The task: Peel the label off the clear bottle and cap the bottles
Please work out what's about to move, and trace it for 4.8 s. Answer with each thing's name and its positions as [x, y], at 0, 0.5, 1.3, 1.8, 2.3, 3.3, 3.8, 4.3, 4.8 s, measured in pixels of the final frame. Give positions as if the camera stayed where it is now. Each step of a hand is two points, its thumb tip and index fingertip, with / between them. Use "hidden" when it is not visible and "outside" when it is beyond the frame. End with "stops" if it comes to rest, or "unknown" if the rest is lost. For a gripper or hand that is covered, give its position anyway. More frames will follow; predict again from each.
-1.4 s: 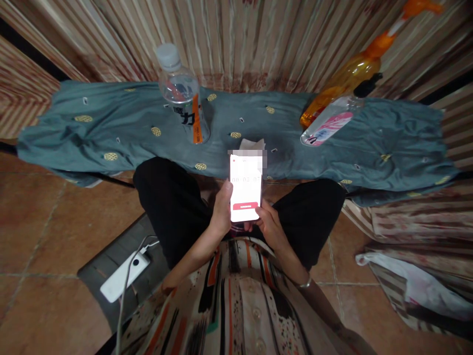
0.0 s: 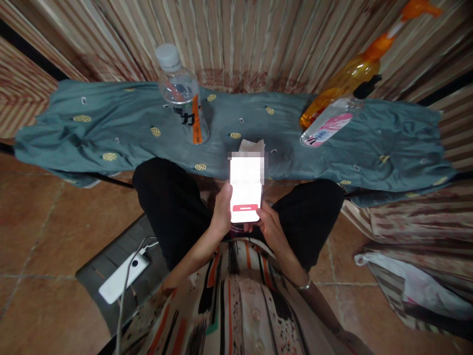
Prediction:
left hand: [225, 183]/[241, 187] [225, 184]/[240, 187] [229, 185]/[243, 186] [229, 186]/[245, 189] [235, 186]/[246, 191] [245, 192]/[254, 192] [229, 188]/[249, 203] [229, 184]/[243, 197] [228, 185]/[242, 196]

